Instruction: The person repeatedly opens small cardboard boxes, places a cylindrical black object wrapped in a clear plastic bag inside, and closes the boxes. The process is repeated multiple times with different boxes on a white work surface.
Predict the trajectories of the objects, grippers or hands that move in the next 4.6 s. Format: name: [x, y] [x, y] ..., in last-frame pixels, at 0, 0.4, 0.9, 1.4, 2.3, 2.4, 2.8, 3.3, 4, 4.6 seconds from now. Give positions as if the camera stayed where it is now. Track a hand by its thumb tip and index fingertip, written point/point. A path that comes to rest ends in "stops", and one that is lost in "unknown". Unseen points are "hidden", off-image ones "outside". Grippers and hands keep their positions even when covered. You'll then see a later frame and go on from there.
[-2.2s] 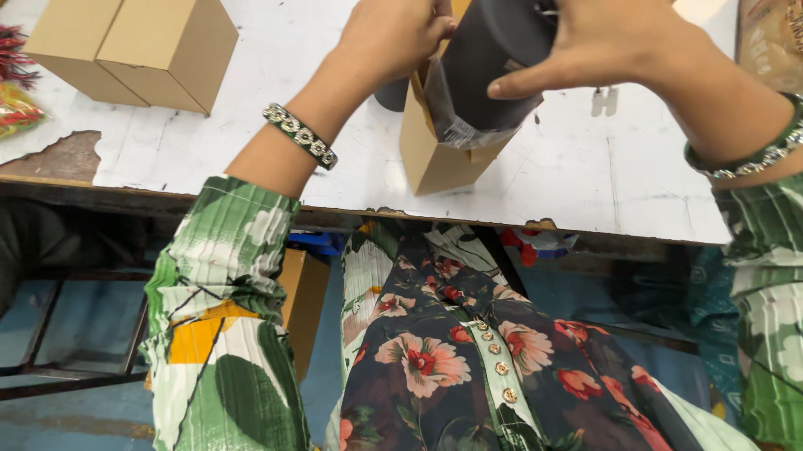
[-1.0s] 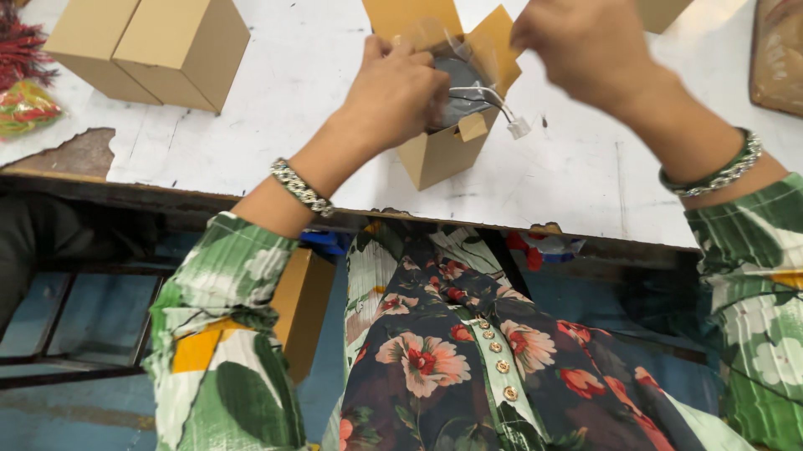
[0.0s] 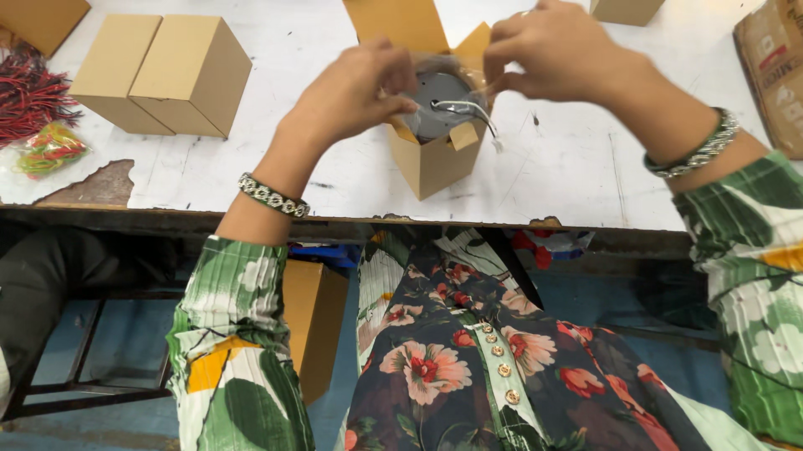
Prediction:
small brown cardboard box: [435, 144] [435, 149] [435, 150] [437, 155] [436, 155] [434, 154] [430, 156] [436, 138] [447, 131] [448, 131]
clear plastic bag: [442, 78] [442, 90] [448, 95] [451, 108] [442, 83] [428, 91] [424, 102] [443, 102] hidden hidden
left hand: [409, 109]/[401, 79] [409, 120]/[401, 64] [428, 108]/[421, 96] [431, 106]/[421, 90] [417, 117]/[413, 89] [412, 120]/[408, 88] [407, 112]/[406, 91] [351, 106]/[360, 87] [429, 145]/[425, 113] [424, 151]/[430, 136]
right hand: [496, 88]/[499, 78] [525, 114]/[499, 107] [516, 114]/[490, 125] [438, 122]/[444, 108] [443, 148]/[441, 150] [448, 146]/[438, 142] [445, 147]/[440, 138] [537, 10]/[531, 18] [478, 107]/[481, 77] [462, 183]/[482, 163]

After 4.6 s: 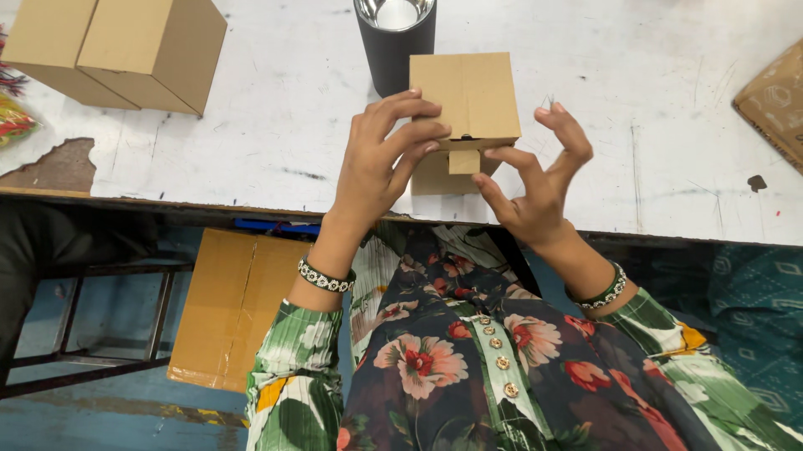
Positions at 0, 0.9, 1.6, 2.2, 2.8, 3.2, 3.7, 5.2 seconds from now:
small brown cardboard box: [462, 119] [467, 126] [471, 128] [470, 129] [466, 114] [460, 112] [448, 130] [441, 134]
left hand: [435, 143]/[443, 127] [462, 188]/[451, 163] [474, 217]/[457, 182] [477, 208]/[456, 179] [470, 189]/[446, 160] [477, 193]/[429, 162] [433, 165]/[405, 140] [445, 172]/[392, 131]
right hand: [473, 176]/[496, 155] [468, 213]/[484, 184] [480, 220]/[490, 208] [479, 208]/[507, 193] [479, 201]/[501, 171] [490, 104]/[468, 78] [477, 141]/[472, 118] [479, 149]/[465, 134]

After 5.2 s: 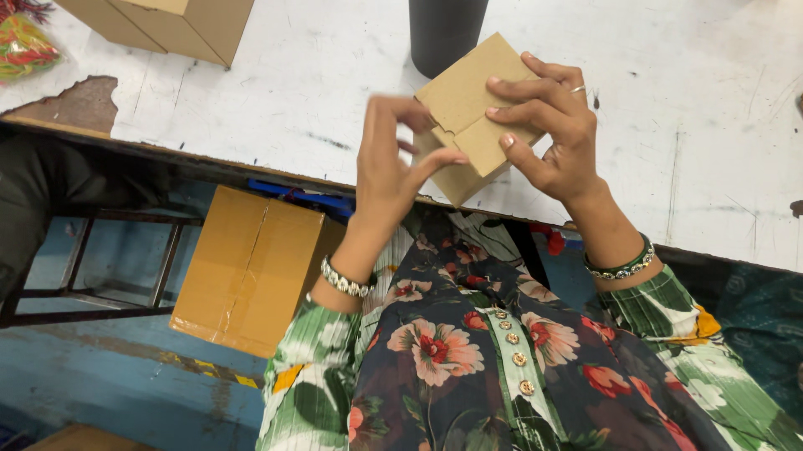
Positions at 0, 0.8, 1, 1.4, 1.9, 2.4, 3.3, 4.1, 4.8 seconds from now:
small brown cardboard box: [477, 115] [520, 98] [548, 97] [537, 106] [595, 20] outside stops
small brown cardboard box: [191, 25] [191, 25] [191, 25] [191, 25] [191, 25] [191, 25] outside [368, 145] [515, 153]
left hand: [467, 157]/[419, 107] [443, 119]/[409, 62] [418, 116]/[404, 93] [427, 147]/[426, 131] [438, 155]/[436, 143] [446, 142]/[446, 138] [276, 18]/outside [350, 218]/[274, 137] [502, 199]/[547, 103]
right hand: [507, 137]/[495, 120] [477, 152]/[498, 122] [486, 176]/[503, 110] [521, 130]/[538, 62] [561, 79]/[623, 40] [508, 105]/[529, 67] [489, 193]/[500, 163] [501, 179]/[509, 145] [494, 204]/[530, 143]

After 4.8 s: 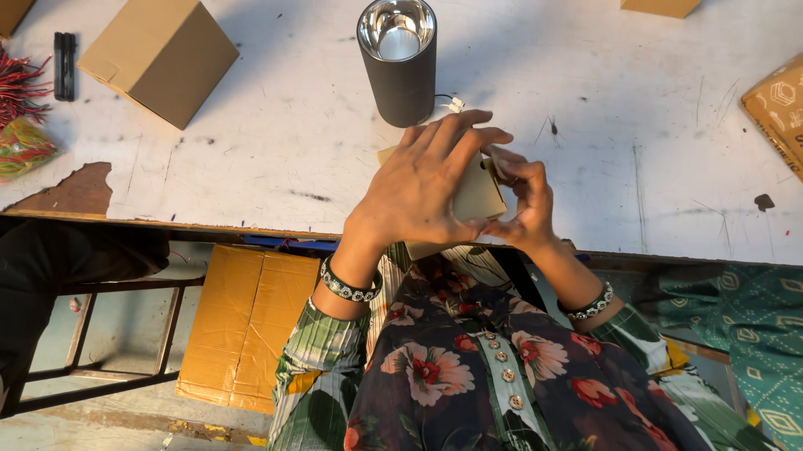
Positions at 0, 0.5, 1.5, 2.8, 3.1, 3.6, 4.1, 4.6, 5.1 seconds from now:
small brown cardboard box: [458, 194] [458, 197] [438, 165] [431, 166] [427, 162] [402, 174] [394, 169] [401, 166] [412, 155]
clear plastic bag: hidden hidden [466, 159] [431, 144] [426, 141] [406, 145] [395, 153] [398, 131] [409, 137]
left hand: [478, 226]/[501, 135] [487, 215]/[486, 150] [455, 202]/[439, 140] [397, 160]/[388, 137] [384, 152]/[382, 134] [393, 149]/[396, 107] [331, 145]/[337, 142] [329, 143]/[331, 139] [292, 197]/[277, 181]
right hand: [475, 230]/[500, 169] [486, 217]/[493, 152] [450, 214]/[498, 172] [490, 89]/[495, 56] [486, 135]/[467, 113] [412, 164]/[439, 106] [432, 136]/[395, 140] [458, 103]/[465, 93] [442, 79]/[459, 44]

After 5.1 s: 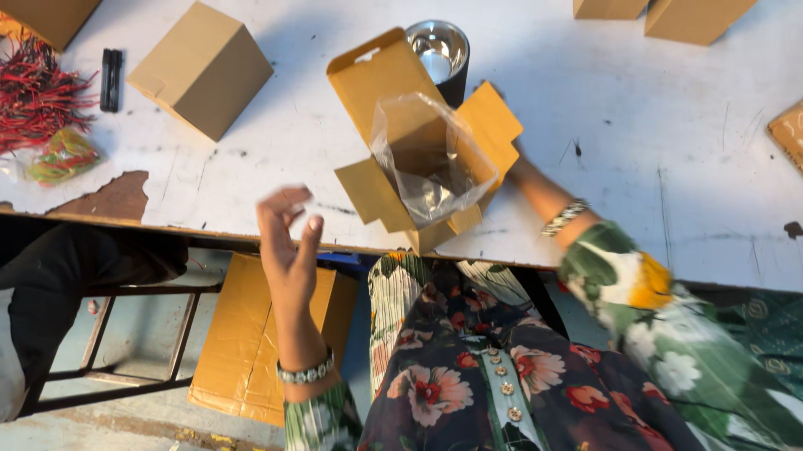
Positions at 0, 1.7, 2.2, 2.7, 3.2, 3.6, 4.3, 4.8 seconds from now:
small brown cardboard box: [433, 175] [443, 199] [441, 201] [449, 199] [452, 202] [451, 187] [482, 184] [486, 213]
black cylindrical light fixture: [439, 58] [433, 103] [447, 133] [549, 48] [563, 84] [598, 50] [543, 119] [554, 135]
clear plastic bag: [429, 157] [438, 173] [426, 186] [438, 137] [445, 189] [465, 113] [448, 161] [499, 199]
left hand: [319, 213]/[305, 197] [379, 156]/[368, 131] [382, 152]/[386, 110] [432, 163]/[415, 152] [475, 164]/[477, 151] [520, 184]/[509, 152] [478, 232]/[519, 210] [472, 156]/[445, 109]
right hand: [464, 103]/[481, 71] [477, 145]/[459, 52] [515, 104]/[421, 123] [644, 67]/outside [648, 100]/[604, 9] [656, 102]/[617, 16] [644, 104]/[542, 75] [621, 104]/[540, 108]

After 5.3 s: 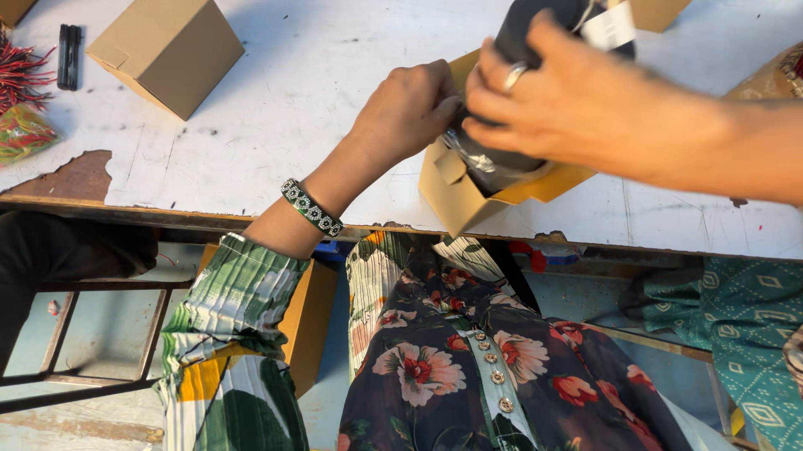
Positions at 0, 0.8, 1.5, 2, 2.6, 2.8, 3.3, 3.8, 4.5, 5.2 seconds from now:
small brown cardboard box: [470, 182] [494, 173] [495, 163] [486, 162] [451, 172] [448, 179] [472, 190] [433, 155] [378, 158] [378, 158]
black cylindrical light fixture: [527, 100] [498, 149] [487, 147] [479, 147] [445, 162] [443, 169] [476, 174] [504, 148] [492, 129] [458, 79]
clear plastic bag: [477, 160] hidden hidden hidden hidden hidden [436, 156] [465, 124] [474, 130] [419, 88]
left hand: [455, 99]/[444, 96] [458, 118]/[448, 115] [454, 114]/[434, 112] [486, 102]/[485, 96] [410, 141]/[405, 118] [410, 138]/[409, 132] [436, 115]/[426, 110] [448, 54]/[446, 66] [471, 49]/[472, 59] [373, 177]/[338, 65]
right hand: [553, 111]/[474, 96] [578, 116]/[542, 41] [547, 201]/[531, 167] [459, 247]/[539, 187] [459, 235]/[481, 171] [461, 243]/[470, 191] [475, 249]/[485, 195] [492, 220]/[520, 155] [483, 179]/[535, 90] [457, 137]/[506, 30]

